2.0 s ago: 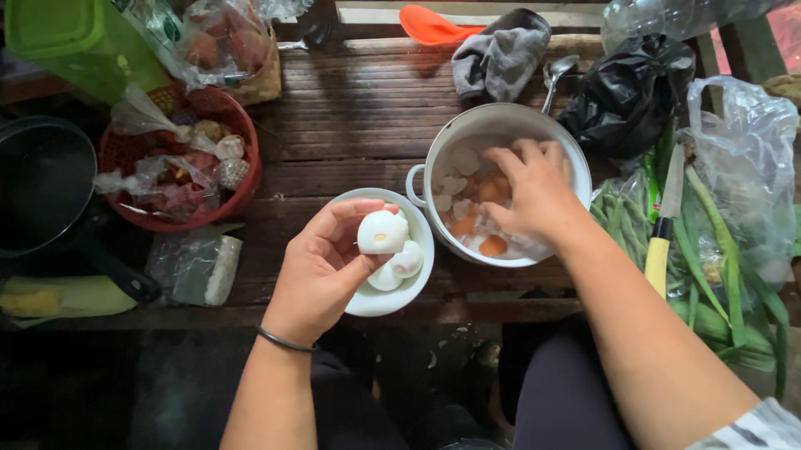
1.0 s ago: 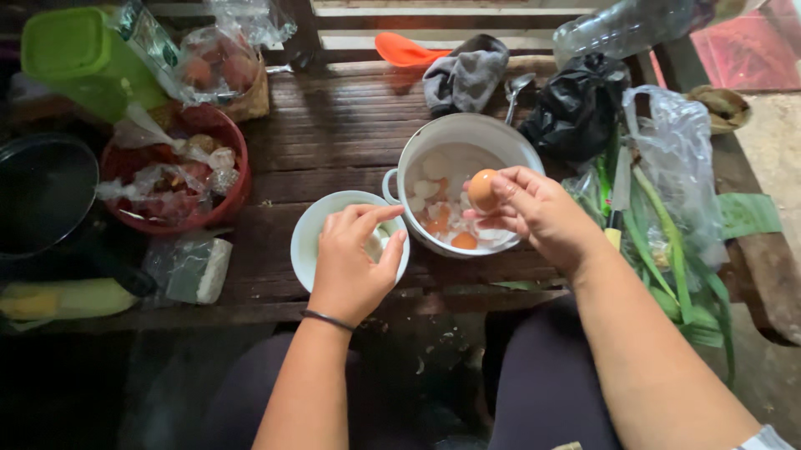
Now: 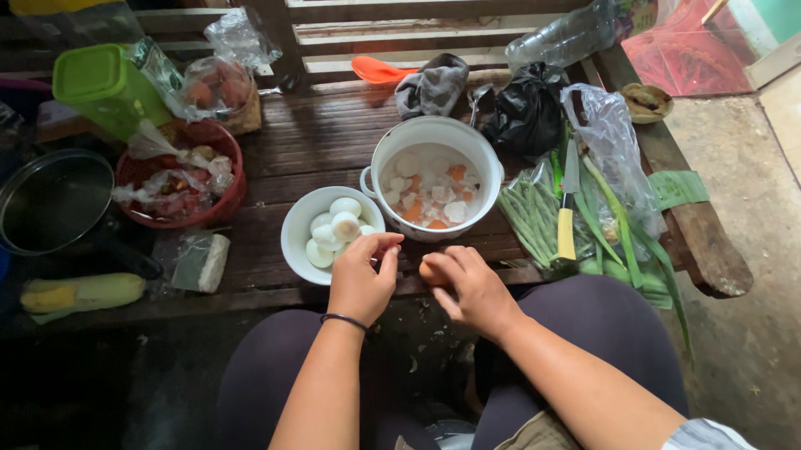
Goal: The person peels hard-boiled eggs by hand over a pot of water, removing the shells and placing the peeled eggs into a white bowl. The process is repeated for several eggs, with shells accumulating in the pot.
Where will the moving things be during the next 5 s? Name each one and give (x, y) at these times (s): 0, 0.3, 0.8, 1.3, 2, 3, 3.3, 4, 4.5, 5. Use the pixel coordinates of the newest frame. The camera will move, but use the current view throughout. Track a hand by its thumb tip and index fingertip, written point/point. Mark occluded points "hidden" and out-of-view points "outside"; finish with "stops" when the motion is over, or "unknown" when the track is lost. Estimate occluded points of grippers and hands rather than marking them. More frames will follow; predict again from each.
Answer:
hard-boiled egg: (433, 271) (432, 274) (429, 269) (433, 272) (425, 275) (432, 250) (428, 220) (419, 147) (422, 147) (427, 150)
left hand: (396, 250)/(399, 238) (393, 250)/(398, 239) (393, 251)/(398, 240) (393, 252)/(397, 241) (397, 251)/(400, 241) (415, 248)/(416, 229) (422, 228)/(421, 200) (427, 155)/(414, 136) (432, 163)/(411, 136) (435, 169)/(413, 145)
right hand: (438, 294)/(433, 258) (437, 295)/(431, 256) (430, 289)/(427, 256) (434, 289)/(428, 258) (436, 298)/(420, 255) (429, 273)/(436, 235) (430, 239)/(439, 200) (436, 143)/(437, 137) (439, 145)/(439, 142) (444, 144)/(449, 145)

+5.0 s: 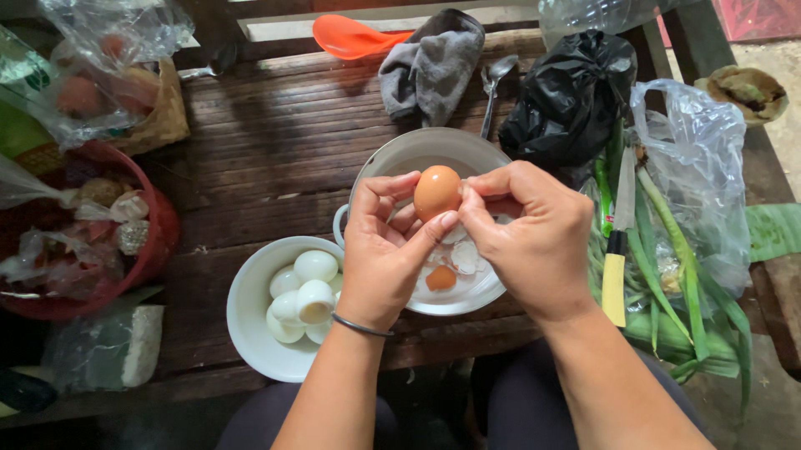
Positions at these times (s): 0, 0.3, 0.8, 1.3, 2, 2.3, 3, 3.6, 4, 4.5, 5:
hard-boiled egg: (438, 193) (435, 186) (423, 187) (433, 194) (431, 194) (430, 199) (435, 206) (418, 193) (430, 188) (430, 204) (425, 197)
left hand: (450, 220)/(416, 180) (437, 213)/(415, 171) (437, 212)/(412, 159) (448, 222)/(420, 173) (441, 219)/(421, 172) (442, 215)/(419, 181) (447, 221)/(425, 186) (421, 205)/(411, 163) (429, 208)/(417, 163) (439, 211)/(430, 183) (420, 199)/(412, 177)
right hand: (465, 188)/(473, 188) (491, 178)/(489, 170) (461, 199)/(464, 196) (461, 197)/(467, 194) (454, 200)/(458, 183) (455, 206)/(454, 190) (463, 210)/(464, 195) (458, 216)/(448, 202) (469, 183)/(461, 169) (445, 209)/(451, 184) (476, 187)/(474, 180)

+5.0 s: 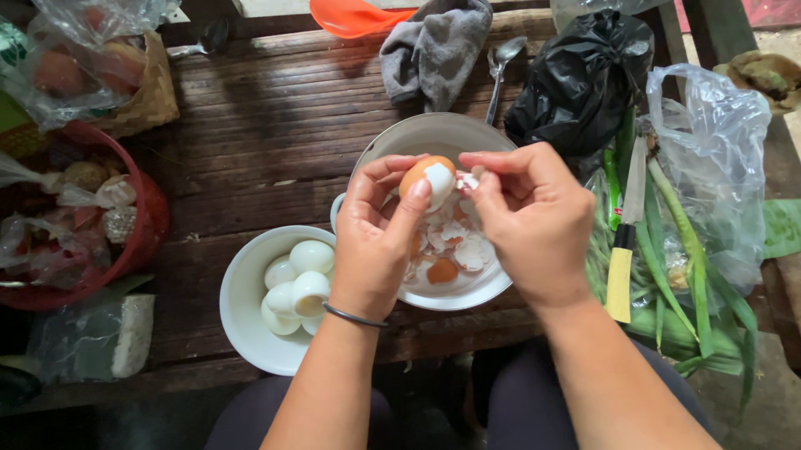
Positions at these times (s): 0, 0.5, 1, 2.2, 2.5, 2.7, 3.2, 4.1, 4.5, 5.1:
hard-boiled egg: (428, 183) (430, 192) (440, 191) (443, 176) (434, 164) (430, 180) (434, 192) (435, 190) (446, 198) (426, 183)
left hand: (423, 184)/(415, 161) (441, 196)/(436, 167) (424, 182)/(437, 165) (435, 194)/(432, 150) (431, 191)/(416, 143) (427, 198)/(410, 162) (433, 191)/(432, 167) (435, 190)/(435, 160) (432, 190)/(443, 172) (395, 173)/(424, 152)
right hand: (482, 172)/(480, 165) (455, 191)/(452, 170) (474, 182)/(472, 167) (494, 160)/(489, 146) (463, 182)/(466, 157) (455, 183)/(452, 161) (460, 187)/(468, 183) (452, 181)/(448, 161) (466, 168)/(466, 168) (516, 138)/(505, 139)

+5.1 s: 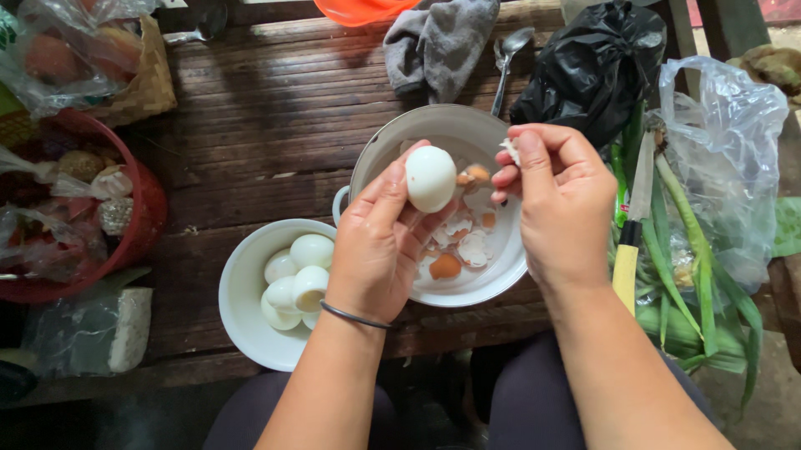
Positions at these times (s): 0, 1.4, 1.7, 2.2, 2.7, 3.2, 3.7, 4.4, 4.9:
hard-boiled egg: (429, 177) (421, 174) (413, 181) (420, 183) (424, 188) (430, 194) (420, 190) (430, 194) (403, 199)
left hand: (397, 167)/(427, 145) (389, 164)/(405, 143) (433, 178)/(408, 149) (428, 178)/(418, 154) (431, 178)/(425, 156) (429, 182)/(431, 160) (427, 177)/(416, 160) (419, 183)/(433, 157) (376, 176)/(417, 156)
right hand: (523, 132)/(511, 133) (445, 199)/(439, 153) (440, 206)/(434, 160) (438, 207)/(435, 162) (448, 196)/(446, 166) (470, 177)/(457, 170) (447, 210)/(441, 171) (486, 180)/(470, 161) (462, 209)/(450, 158)

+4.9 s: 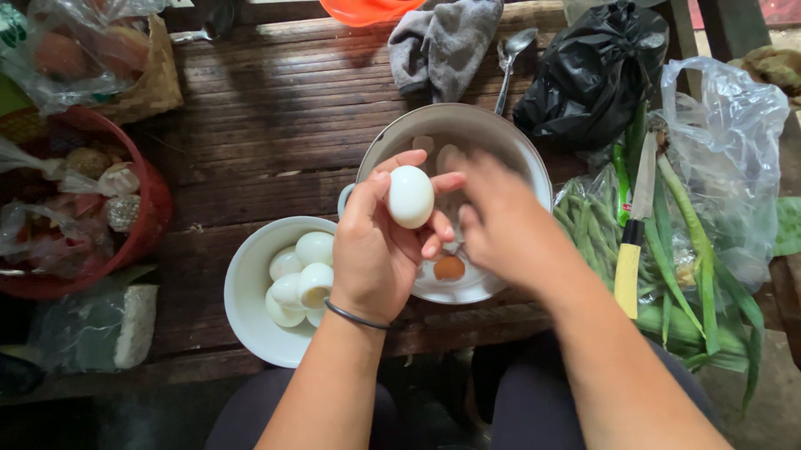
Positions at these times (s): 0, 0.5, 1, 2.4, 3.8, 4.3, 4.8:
hard-boiled egg: (409, 196) (453, 194) (468, 190) (285, 325) stops
left hand: (381, 174)/(422, 154) (422, 176)/(431, 156) (425, 198)/(428, 162) (232, 256)/(237, 245) (364, 236)/(367, 218) (440, 209)/(427, 172) (464, 252)/(445, 206)
right hand: (465, 208)/(454, 156) (441, 226)/(438, 165) (454, 213)/(459, 163) (355, 306)/(350, 295) (463, 219)/(449, 199) (471, 210)/(465, 192) (467, 209)/(461, 174)

